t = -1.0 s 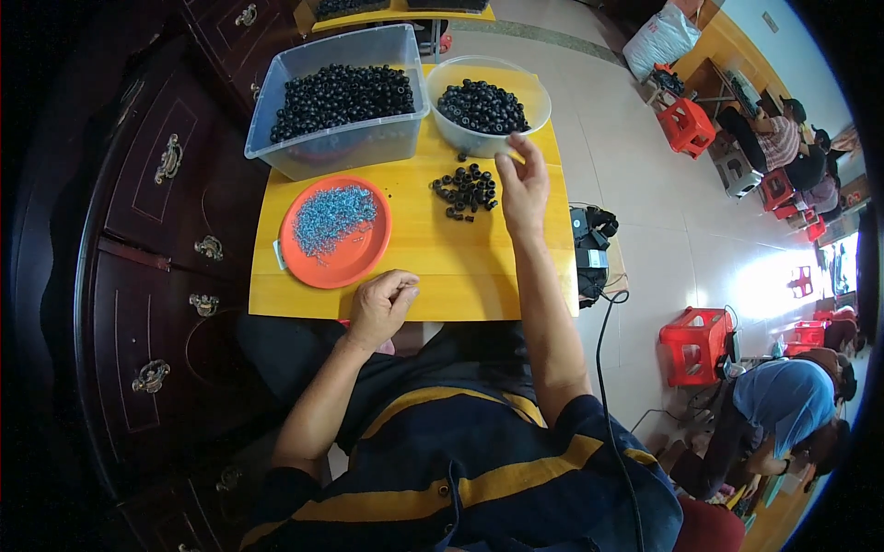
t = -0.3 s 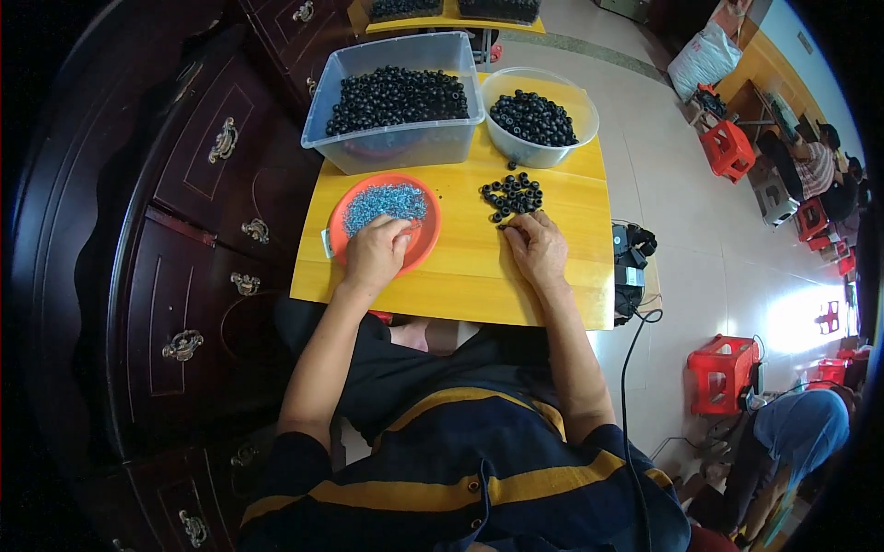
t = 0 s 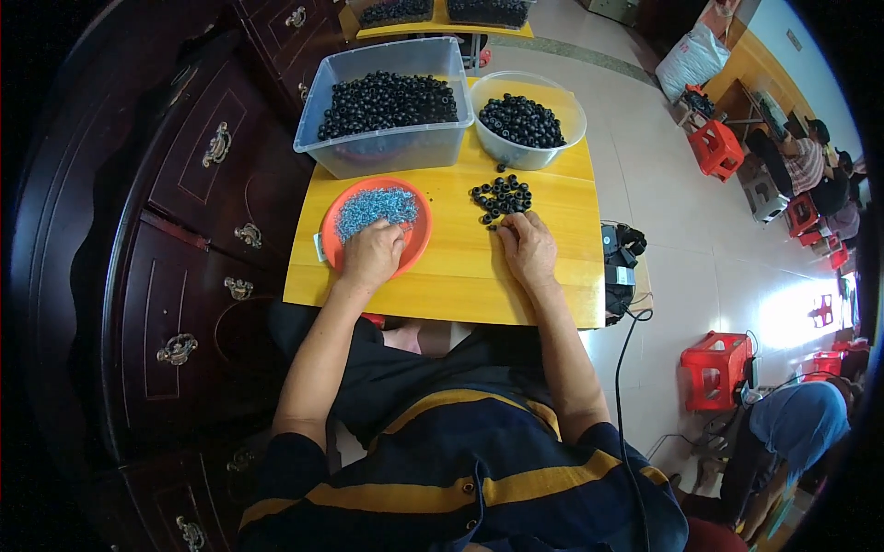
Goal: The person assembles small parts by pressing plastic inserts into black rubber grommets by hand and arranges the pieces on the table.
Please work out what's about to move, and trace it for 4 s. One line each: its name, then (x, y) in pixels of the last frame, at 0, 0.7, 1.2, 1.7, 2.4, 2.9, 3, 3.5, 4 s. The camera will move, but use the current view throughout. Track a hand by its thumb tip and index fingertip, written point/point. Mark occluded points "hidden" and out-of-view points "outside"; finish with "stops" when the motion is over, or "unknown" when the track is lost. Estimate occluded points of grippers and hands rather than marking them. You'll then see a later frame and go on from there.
black rubber grommet: hidden hidden (488, 239) (469, 259) (482, 281) (521, 240) (520, 240) (517, 240) (513, 243)
left hand: (402, 240)/(397, 239) (440, 275)/(434, 271) (454, 278)/(456, 271) (456, 265)/(458, 246) (475, 279)/(477, 265) (488, 239)/(492, 225) (485, 237)/(487, 227) (477, 241)/(478, 231) (480, 248)/(483, 236)
right hand: (503, 230)/(507, 225) (483, 220)/(488, 212) (485, 243)/(493, 233) (471, 267)/(474, 254) (485, 284)/(480, 274) (532, 242)/(522, 231) (530, 241)/(520, 231) (527, 241)/(518, 232) (522, 243)/(513, 233)

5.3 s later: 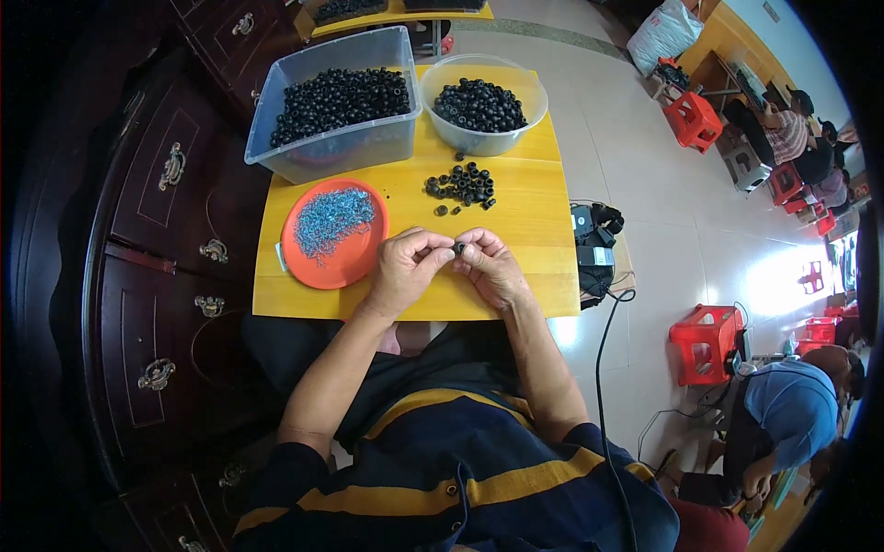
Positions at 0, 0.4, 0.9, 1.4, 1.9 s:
black rubber grommet: (459, 248) (457, 254) (450, 280) stops
left hand: (448, 252)/(448, 246) (449, 260)/(447, 252) (452, 296)/(465, 269) stops
right hand: (467, 249)/(462, 241) (464, 253)/(460, 243) (460, 276)/(453, 260) stops

